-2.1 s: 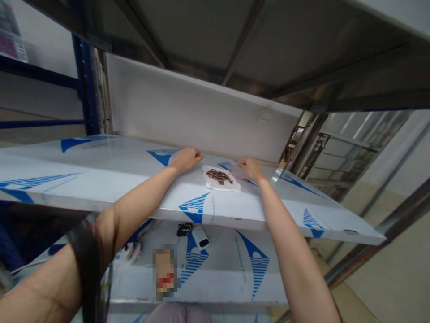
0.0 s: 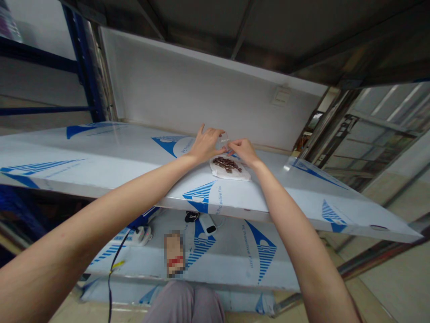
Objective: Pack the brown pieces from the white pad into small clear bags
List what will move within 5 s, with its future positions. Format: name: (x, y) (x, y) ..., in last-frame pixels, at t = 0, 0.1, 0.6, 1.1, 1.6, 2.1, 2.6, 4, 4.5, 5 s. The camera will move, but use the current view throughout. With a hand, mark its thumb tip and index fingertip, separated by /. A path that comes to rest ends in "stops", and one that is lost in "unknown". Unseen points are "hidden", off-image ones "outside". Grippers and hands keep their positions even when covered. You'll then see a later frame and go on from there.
small clear plastic bag: (224, 147) (225, 146) (219, 147) (220, 148) (215, 143) (219, 148) (214, 142) (214, 142) (219, 148) (216, 144)
left hand: (226, 148)/(224, 134) (223, 147)/(223, 134) (223, 152)/(222, 141) (227, 156)/(227, 145) (222, 148)/(219, 137) (226, 156)/(226, 145) (221, 147)/(219, 138) (220, 147)/(218, 138) (224, 155)/(225, 146) (221, 149)/(220, 141)
right hand: (227, 143)/(222, 150) (230, 141)/(225, 149) (232, 160)/(231, 160) (227, 144)/(226, 146) (227, 161)/(226, 160) (227, 147)/(227, 145) (230, 159)/(227, 156) (225, 163)/(224, 162) (228, 144)/(227, 145) (229, 161)/(228, 162)

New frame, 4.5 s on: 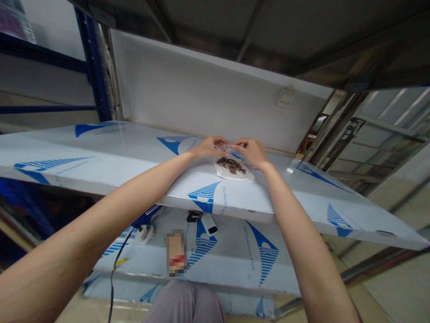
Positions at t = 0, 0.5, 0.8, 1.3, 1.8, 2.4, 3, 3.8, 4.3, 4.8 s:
left hand: (228, 156)/(229, 147) (225, 150)/(224, 142) (225, 150)/(224, 141) (225, 151)/(224, 143) (230, 152)/(230, 143) (223, 135)/(221, 134) (223, 135)/(221, 137) (230, 140)/(230, 143) (232, 140)/(230, 144) (226, 136)/(228, 140)
right hand: (233, 145)/(232, 146) (233, 162)/(232, 163) (232, 162)/(232, 162) (234, 161)/(233, 162) (229, 140)/(227, 146) (234, 140)/(233, 140) (233, 140)/(236, 132) (233, 138)/(238, 132) (230, 140)/(240, 133) (231, 139)/(241, 134)

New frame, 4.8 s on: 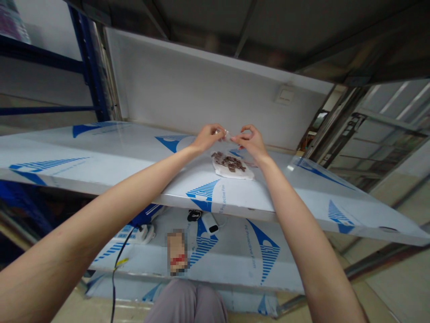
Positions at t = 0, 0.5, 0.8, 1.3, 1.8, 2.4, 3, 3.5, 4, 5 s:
small clear plastic bag: (225, 148) (223, 150) (194, 140) (185, 144) stops
small clear plastic bag: hidden hidden (248, 160) (249, 151) (232, 147) (228, 150) (228, 149) (230, 147) (230, 145) (223, 145)
left hand: (225, 134)/(227, 137) (221, 131)/(221, 137) (199, 123)/(196, 127) (218, 142)/(213, 147) (229, 144)/(228, 146) (230, 147)/(228, 148) (220, 142)/(221, 144) (232, 153)/(233, 137) (231, 149)/(232, 134) (231, 151)/(228, 139)
right hand: (230, 137)/(240, 131) (235, 136)/(238, 131) (252, 159)/(249, 156) (247, 142)/(246, 143) (234, 133)/(231, 137) (226, 140)/(227, 145) (235, 145)/(232, 148) (234, 145)/(232, 145) (238, 136)/(233, 139) (229, 141)/(228, 141)

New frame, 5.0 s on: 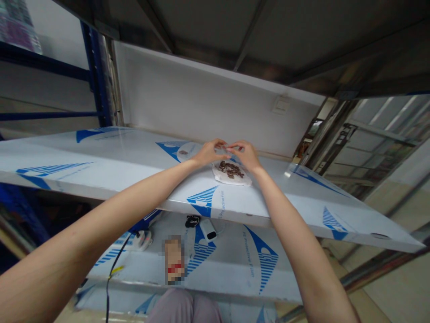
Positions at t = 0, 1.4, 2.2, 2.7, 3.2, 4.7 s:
right hand: (228, 148)/(228, 148) (227, 160)/(225, 159) (234, 145)/(233, 146) (232, 165)/(231, 167) (232, 146)/(231, 149) (228, 151)/(228, 153)

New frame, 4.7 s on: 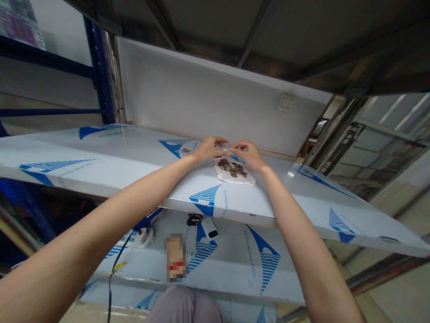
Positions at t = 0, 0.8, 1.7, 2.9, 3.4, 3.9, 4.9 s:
small clear plastic bag: (224, 150) (228, 145) (229, 150) (212, 131) (194, 151) (191, 151) (191, 151)
small clear plastic bag: hidden hidden hidden hidden (252, 166) (252, 162) (229, 151)
left hand: (230, 154)/(228, 144) (222, 138)/(222, 137) (228, 138)/(227, 139) (204, 119)/(206, 121) (200, 148)/(198, 146) (188, 150)/(187, 145) (227, 144)/(223, 150)
right hand: (231, 149)/(231, 151) (233, 144)/(237, 139) (238, 141)/(242, 137) (248, 146)/(248, 139) (249, 167)/(249, 167) (254, 156)/(254, 158) (230, 146)/(229, 140)

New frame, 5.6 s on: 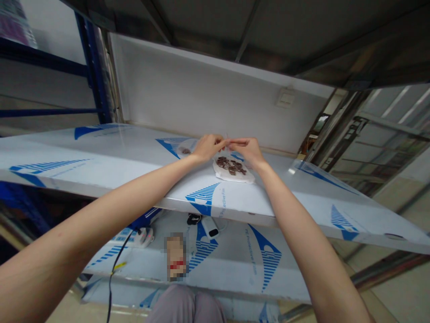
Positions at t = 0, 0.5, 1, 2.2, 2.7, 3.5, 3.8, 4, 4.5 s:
right hand: (228, 147)/(225, 144) (235, 144)/(233, 142) (228, 146)/(229, 149) (241, 145)/(240, 147) (236, 145)/(238, 147) (235, 147)/(235, 149) (234, 169)/(234, 168) (234, 162)/(233, 163) (233, 145)/(232, 146)

